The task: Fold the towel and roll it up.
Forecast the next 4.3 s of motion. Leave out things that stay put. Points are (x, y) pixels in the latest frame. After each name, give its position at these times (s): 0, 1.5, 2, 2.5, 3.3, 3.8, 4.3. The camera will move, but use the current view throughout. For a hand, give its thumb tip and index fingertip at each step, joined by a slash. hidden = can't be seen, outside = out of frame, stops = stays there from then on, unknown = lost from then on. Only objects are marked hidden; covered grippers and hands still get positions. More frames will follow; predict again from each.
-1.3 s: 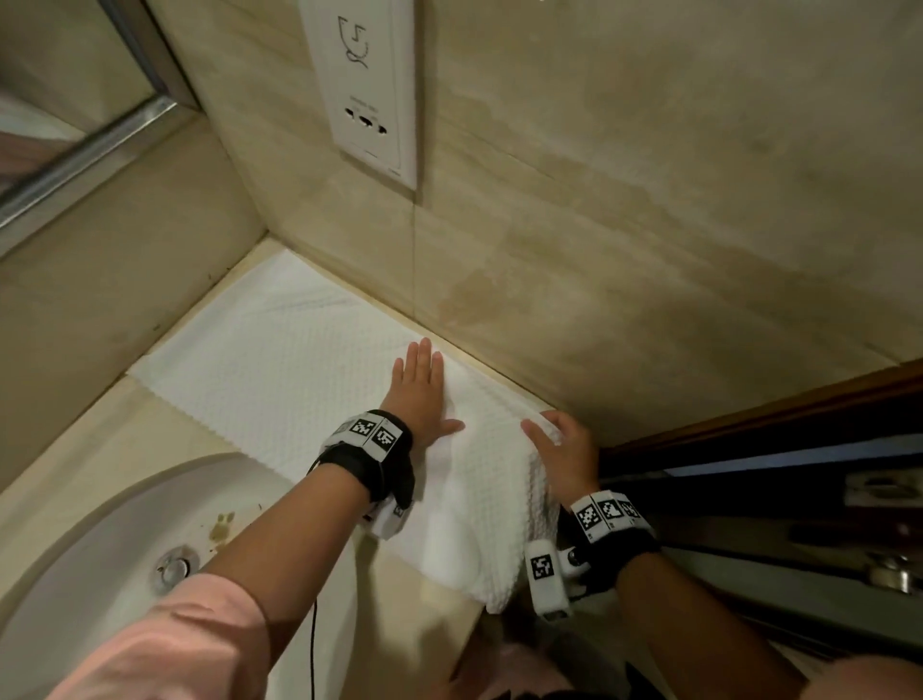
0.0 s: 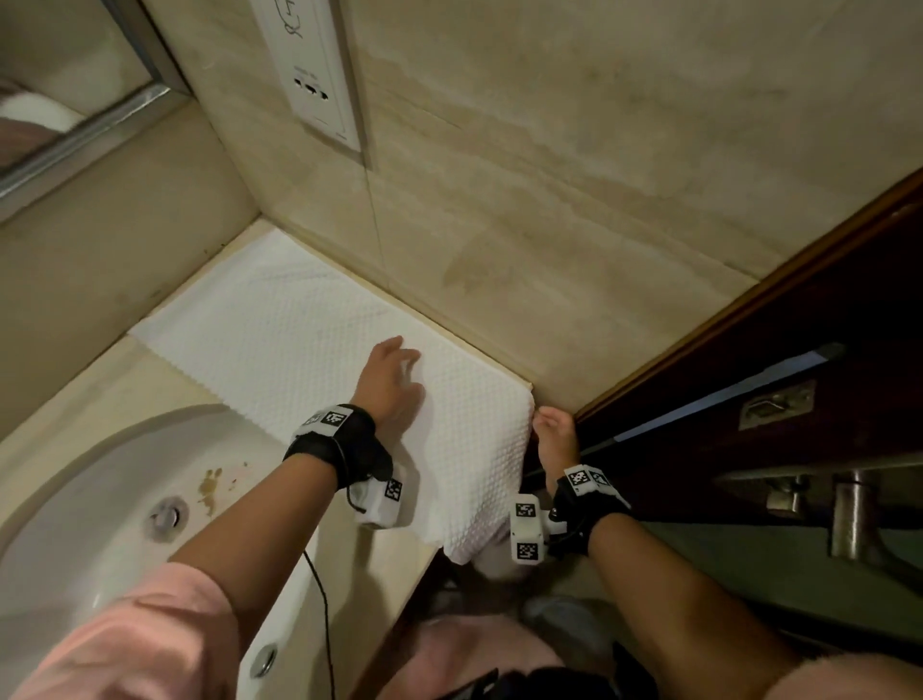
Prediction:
white textured towel, folded lengthwise: (349, 361) (384, 421) (390, 434) (387, 432) (377, 428) (372, 422) (375, 420)
left hand: (416, 385)/(415, 351) (443, 542)/(434, 545) (431, 570)/(428, 601) (429, 561)/(420, 604) (387, 538)/(386, 573) (451, 531)/(404, 477) (450, 541)/(405, 474)
right hand: (536, 422)/(540, 418) (519, 434)/(529, 434) (524, 461)/(532, 460) (523, 438)/(520, 443) (510, 406)/(514, 414) (503, 424)/(507, 439) (539, 487)/(549, 483)

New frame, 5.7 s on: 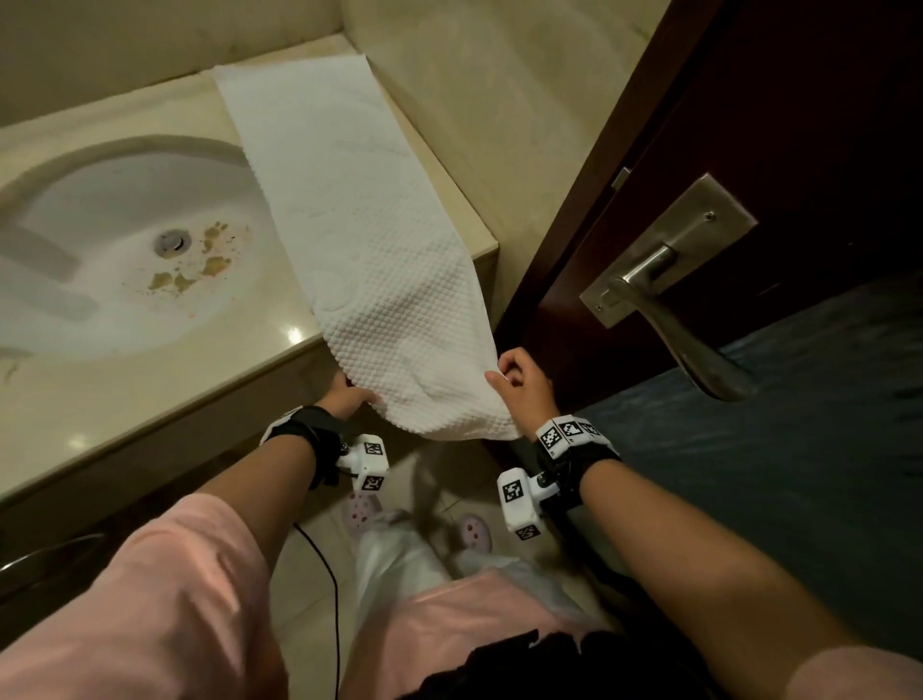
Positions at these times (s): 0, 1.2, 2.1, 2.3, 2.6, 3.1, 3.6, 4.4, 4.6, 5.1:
white textured towel, folded lengthwise: (368, 245) (373, 260) (369, 254) (367, 248) (361, 227) (354, 220) stops
left hand: (377, 404)/(353, 372) (396, 413)/(396, 413) (373, 421)/(359, 385) (364, 417)/(361, 392) (365, 368)/(362, 359) (363, 360)/(360, 357) (356, 370)/(353, 364) (344, 341)/(344, 355) (338, 340)/(344, 357) (334, 335)/(341, 350)
right hand: (490, 376)/(500, 377) (507, 375)/(509, 383) (500, 383)/(494, 380) (493, 384)/(482, 376) (477, 367)/(471, 376) (465, 300)/(459, 317) (465, 311)/(461, 312) (455, 279)/(466, 283) (451, 279)/(462, 278) (456, 265)/(458, 269)

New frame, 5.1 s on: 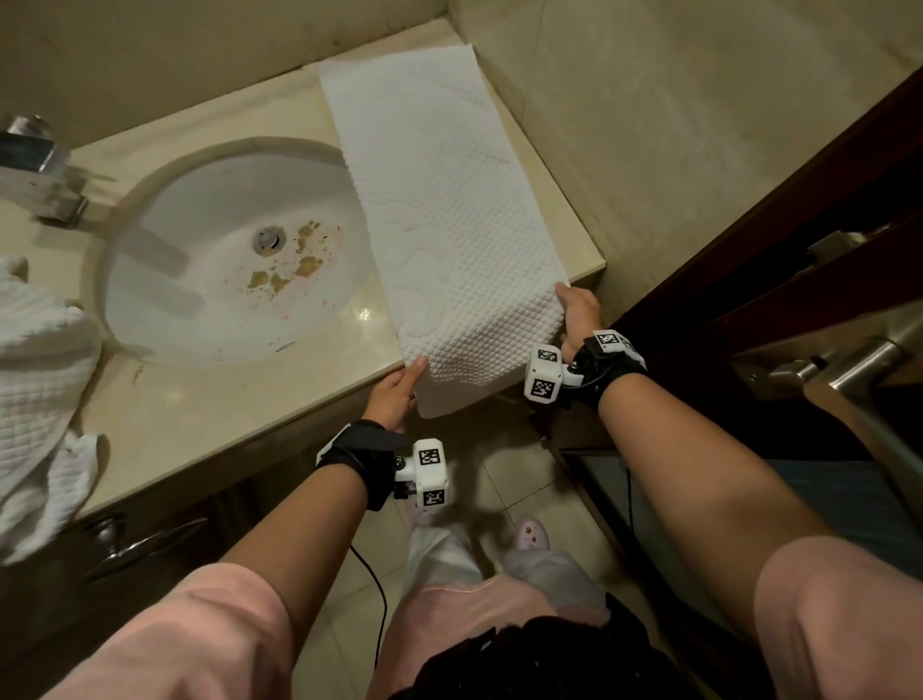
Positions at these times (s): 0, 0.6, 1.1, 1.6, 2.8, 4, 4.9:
white textured towel, folded lengthwise: (450, 234) (452, 235) (454, 248) (457, 255) (478, 301) (468, 274) (427, 218)
left hand: (427, 357)/(429, 367) (430, 366)/(427, 370) (434, 390)/(430, 392) (432, 378)/(440, 393) (478, 479)/(486, 482) (480, 482)/(481, 480) (361, 205)/(370, 200)
right hand: (558, 287)/(558, 289) (560, 287)/(554, 297) (549, 368)/(560, 365) (546, 392)/(548, 400) (591, 447)/(596, 427) (565, 418)/(561, 426) (478, 206)/(487, 191)

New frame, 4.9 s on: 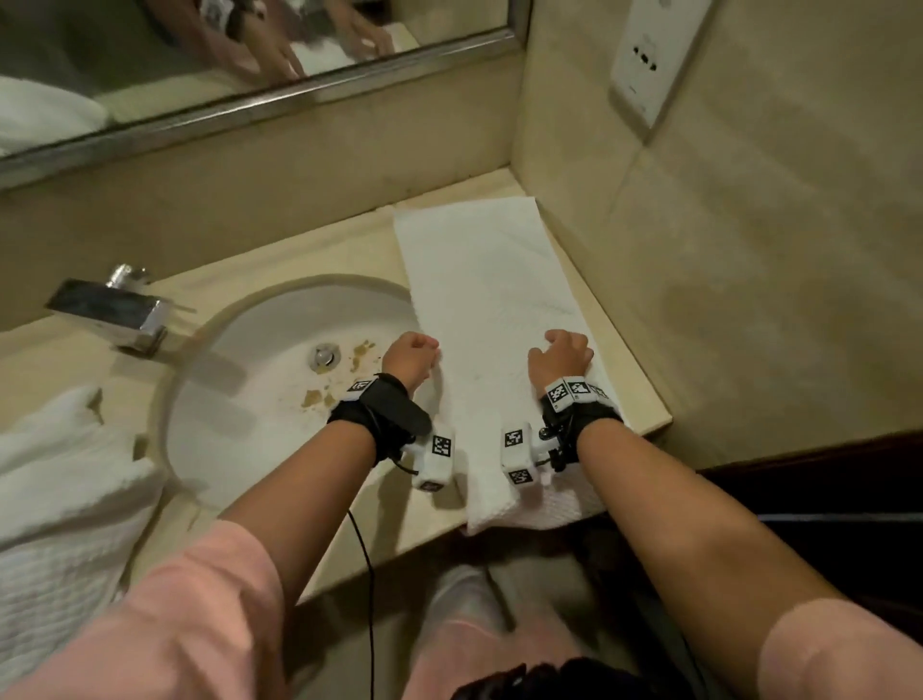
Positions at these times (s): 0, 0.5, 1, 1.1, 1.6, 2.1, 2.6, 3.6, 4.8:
white textured towel, folded lengthwise: (490, 361) (490, 361) (495, 353) (496, 351) (496, 348) (492, 350) (482, 344) (480, 355) (531, 409)
left hand: (429, 349)/(437, 346) (433, 268)/(436, 259) (401, 229)/(409, 222) (394, 227)/(402, 216) (390, 221)/(390, 212) (388, 222)/(382, 213) (366, 220)/(374, 218) (422, 242)/(427, 215) (506, 507)/(497, 476)
right hand: (541, 352)/(548, 335) (516, 270)/(535, 246) (526, 219)/(536, 212) (527, 218)/(537, 208) (532, 207)/(536, 198) (520, 216)/(529, 209) (500, 194)/(504, 185) (489, 235)/(500, 212) (610, 503)/(614, 468)

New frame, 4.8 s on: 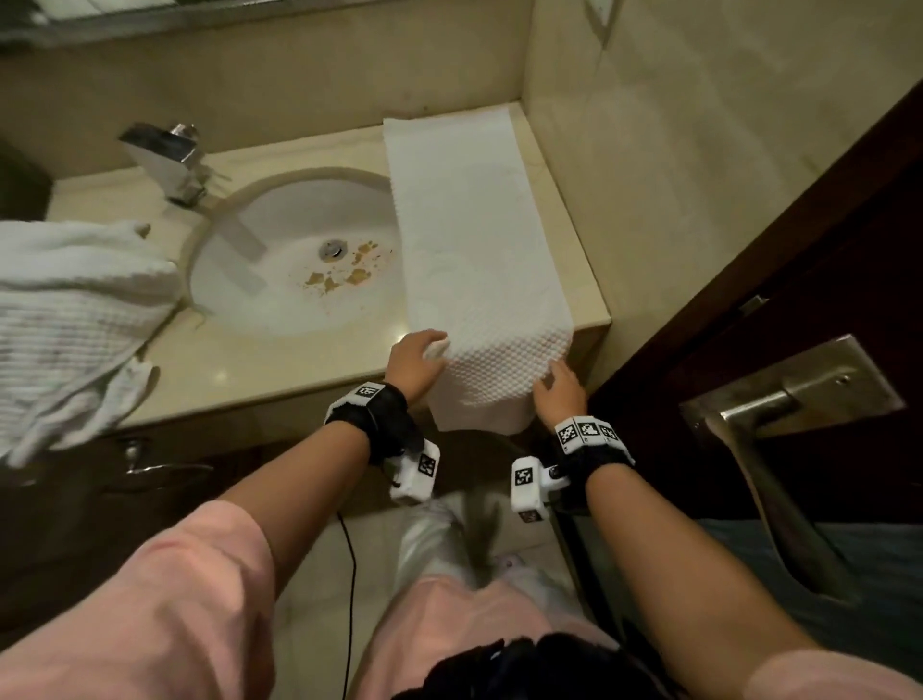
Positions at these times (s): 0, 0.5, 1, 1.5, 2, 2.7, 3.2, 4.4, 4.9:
white textured towel, folded lengthwise: (476, 274) (477, 273) (474, 268) (467, 274) (464, 274) (486, 321) (486, 338) (472, 343) (473, 336)
left hand: (444, 358)/(443, 337) (421, 400)/(427, 400) (452, 399)/(444, 398) (464, 385)/(476, 383) (459, 343)/(483, 358) (449, 436)/(460, 445) (456, 476)/(446, 492) (410, 479)/(420, 489) (406, 471)/(409, 495)
right hand: (540, 381)/(553, 359) (543, 376)/(565, 360) (545, 376)/(559, 362) (549, 390)/(546, 389) (554, 422)/(562, 434) (577, 440)/(579, 442) (576, 459)/(577, 461) (570, 472)/(581, 498) (578, 468)/(589, 493)

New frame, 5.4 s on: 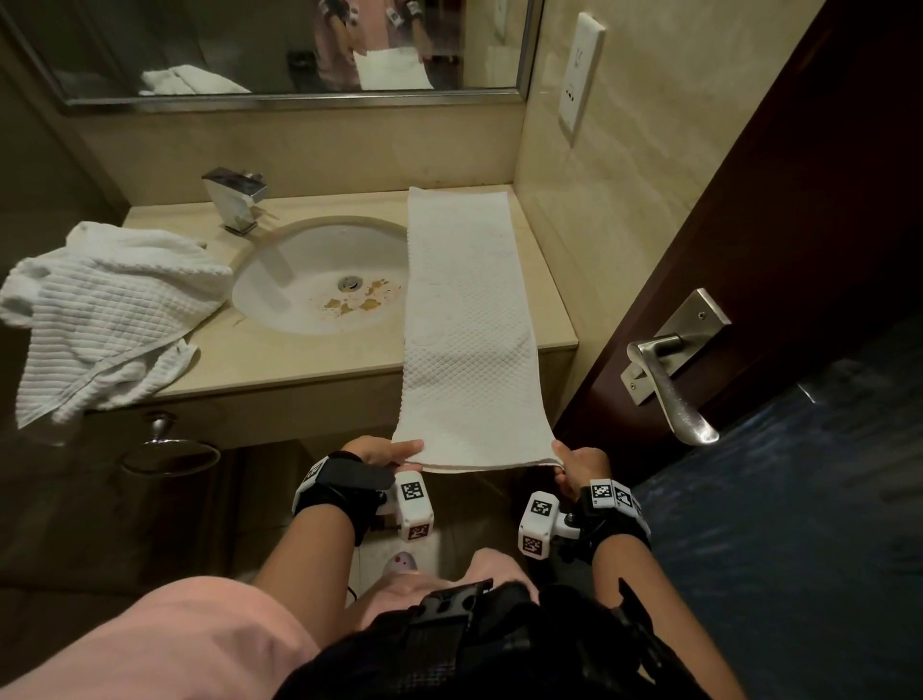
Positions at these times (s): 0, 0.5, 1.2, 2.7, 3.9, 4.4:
left hand: (428, 453)/(414, 464) (404, 437)/(392, 429) (403, 432)/(409, 427) (395, 450)/(409, 442) (411, 421)/(398, 413) (416, 421)/(396, 421)
right hand: (555, 444)/(557, 467) (552, 444)/(537, 439) (547, 457)/(539, 436) (549, 447)/(538, 439) (524, 431)/(527, 431) (523, 429)/(523, 434)

